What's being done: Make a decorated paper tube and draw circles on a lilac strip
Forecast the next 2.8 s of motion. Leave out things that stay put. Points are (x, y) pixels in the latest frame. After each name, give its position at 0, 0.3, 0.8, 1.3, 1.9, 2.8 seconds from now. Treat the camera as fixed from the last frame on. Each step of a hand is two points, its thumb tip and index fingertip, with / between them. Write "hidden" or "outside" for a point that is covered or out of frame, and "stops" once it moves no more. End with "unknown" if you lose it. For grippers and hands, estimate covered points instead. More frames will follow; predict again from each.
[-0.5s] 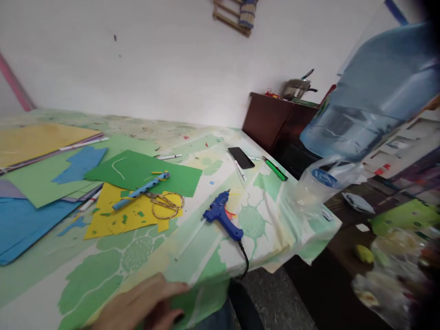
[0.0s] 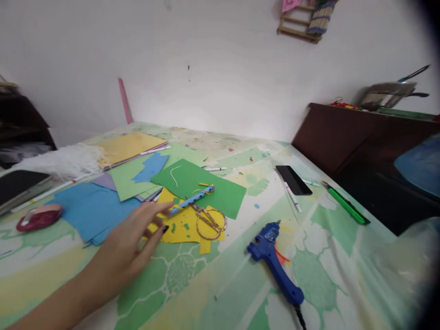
decorated blue paper tube: (192, 200) (195, 198) (176, 182) (171, 211) (163, 211) (153, 218)
left hand: (164, 230)/(174, 209) (185, 207)/(183, 202) (161, 195)/(163, 202) (162, 193)/(165, 196) (152, 198)/(158, 193) (150, 186)/(149, 183)

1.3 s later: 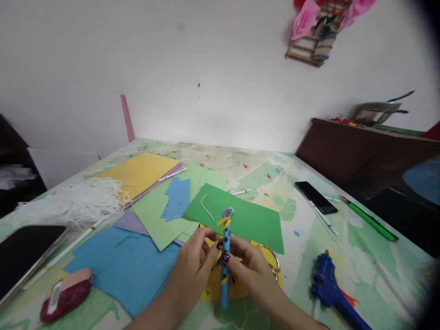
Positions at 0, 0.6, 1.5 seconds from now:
decorated blue paper tube: (225, 259) (224, 265) (216, 277)
left hand: (219, 243)/(218, 243) (216, 254)/(225, 248) (210, 239)/(205, 234)
right hand: (223, 251)/(216, 242) (229, 260)/(221, 247) (213, 276)/(207, 266)

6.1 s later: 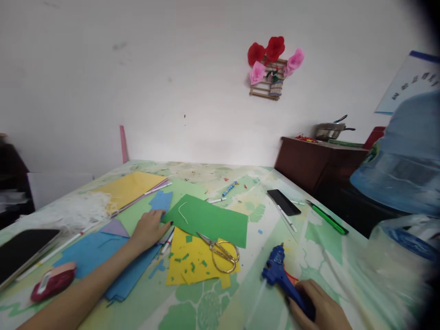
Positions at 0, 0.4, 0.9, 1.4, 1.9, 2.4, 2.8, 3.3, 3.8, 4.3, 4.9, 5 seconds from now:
blue hot glue gun: (284, 280) (315, 257) (305, 251) stops
gold-handled scissors: (220, 251) (220, 251) (220, 251) (214, 255) (228, 239) (244, 230) (244, 232) (242, 238) (240, 240) stops
dark green paper sheet: (208, 219) (208, 220) (208, 220) (211, 218) (210, 214) (191, 254) stops
left hand: (169, 221)/(167, 214) (172, 219)/(169, 212) (174, 214)/(174, 214) (186, 224)/(187, 221) (191, 202)/(188, 207) (177, 207)/(174, 208) (137, 203)/(135, 200) (137, 203)/(140, 197) (129, 205)/(130, 199) (122, 209)/(122, 205) (122, 217)/(118, 214) (126, 216)/(121, 214)
right hand: (291, 297)/(292, 294) (321, 274)/(326, 274) (248, 255)/(246, 250) (213, 255)/(215, 253) (223, 234)/(228, 232) (238, 217)/(245, 220) (239, 222)/(244, 224) (239, 228)/(242, 228) (237, 230)/(240, 230) stops

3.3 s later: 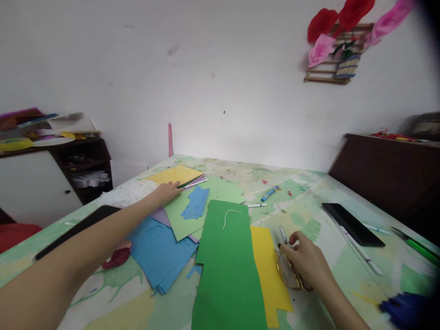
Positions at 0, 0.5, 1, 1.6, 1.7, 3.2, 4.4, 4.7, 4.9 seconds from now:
gold-handled scissors: (289, 259) (286, 261) (285, 261) (283, 260) (282, 259) (281, 258) (278, 259) (278, 259) (284, 256)
large lilac paper sheet: hidden hidden hidden hidden hidden hidden (179, 176) (170, 171) (172, 149)
left hand: (179, 195)/(181, 189) (172, 195)/(173, 189) (166, 198)/(167, 194) (166, 206)/(163, 202) (169, 206)/(166, 203) (170, 208)/(167, 205) (170, 176)/(164, 177) (156, 147)/(152, 146) (146, 137)/(150, 137)
right hand: (285, 245)/(290, 247) (283, 247)/(287, 249) (282, 248)/(286, 250) (280, 248)/(284, 250) (280, 248)/(284, 250) (279, 249)/(282, 250) (279, 250)/(281, 251) (278, 250)/(281, 251) (286, 249)/(288, 249)

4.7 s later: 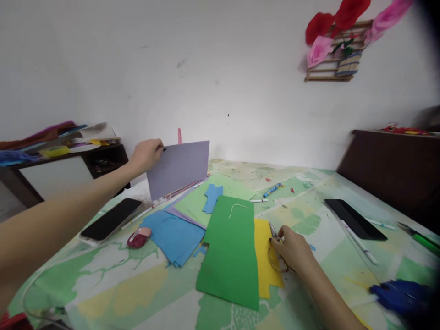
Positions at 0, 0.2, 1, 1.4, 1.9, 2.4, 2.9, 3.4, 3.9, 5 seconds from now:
gold-handled scissors: (276, 248) (283, 246) (295, 254) (300, 257) stops
dark green paper sheet: (231, 248) (231, 248) (231, 248) (238, 249) (271, 272) (258, 252) (198, 201) (197, 200) (196, 192) (198, 186)
cut yellow paper sheet: (265, 258) (265, 258) (265, 258) (265, 258) (275, 261) (285, 265) (216, 207) (222, 197) (217, 191) (218, 186)
large lilac paper sheet: (179, 169) (180, 150) (267, 210) (302, 198) (298, 198) (299, 198) (303, 199) (304, 200) (297, 209) (301, 205)
light green paper sheet: (202, 202) (202, 202) (202, 202) (202, 202) (202, 202) (202, 202) (202, 202) (237, 191) (230, 186) (230, 181)
left hand: (167, 149)/(165, 148) (160, 140)/(162, 140) (218, 206)/(216, 208) (232, 247)/(222, 220) (263, 265)/(251, 222) (244, 237)/(253, 221) (195, 195)/(193, 190) (231, 218)/(238, 214) (226, 208)/(231, 199) (228, 198)/(228, 192)
right hand: (276, 239)/(278, 240) (283, 238)/(285, 238) (299, 217)/(307, 209) (326, 219)/(333, 214) (325, 219)/(330, 212) (326, 219)/(333, 213) (328, 220)/(335, 214) (329, 221)/(337, 215) (327, 221)/(332, 213) (332, 220)/(339, 214)

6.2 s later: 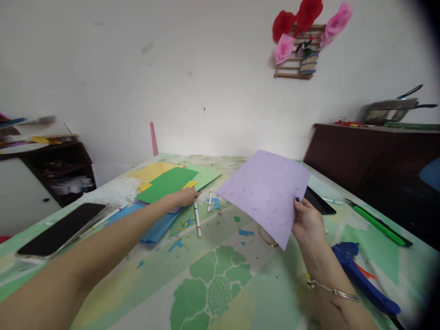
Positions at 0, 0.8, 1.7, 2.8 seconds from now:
large lilac paper sheet: (268, 193) (264, 194) (263, 193) (257, 196)
white marker with red band: (197, 220) (197, 220) (189, 241) (123, 322)
left hand: (199, 197)/(200, 193) (205, 205)/(204, 201) (201, 227)/(194, 230) (147, 299)/(145, 306)
right hand: (292, 201)/(297, 195) (289, 202)/(293, 194) (288, 200)/(292, 193) (280, 203)/(284, 194)

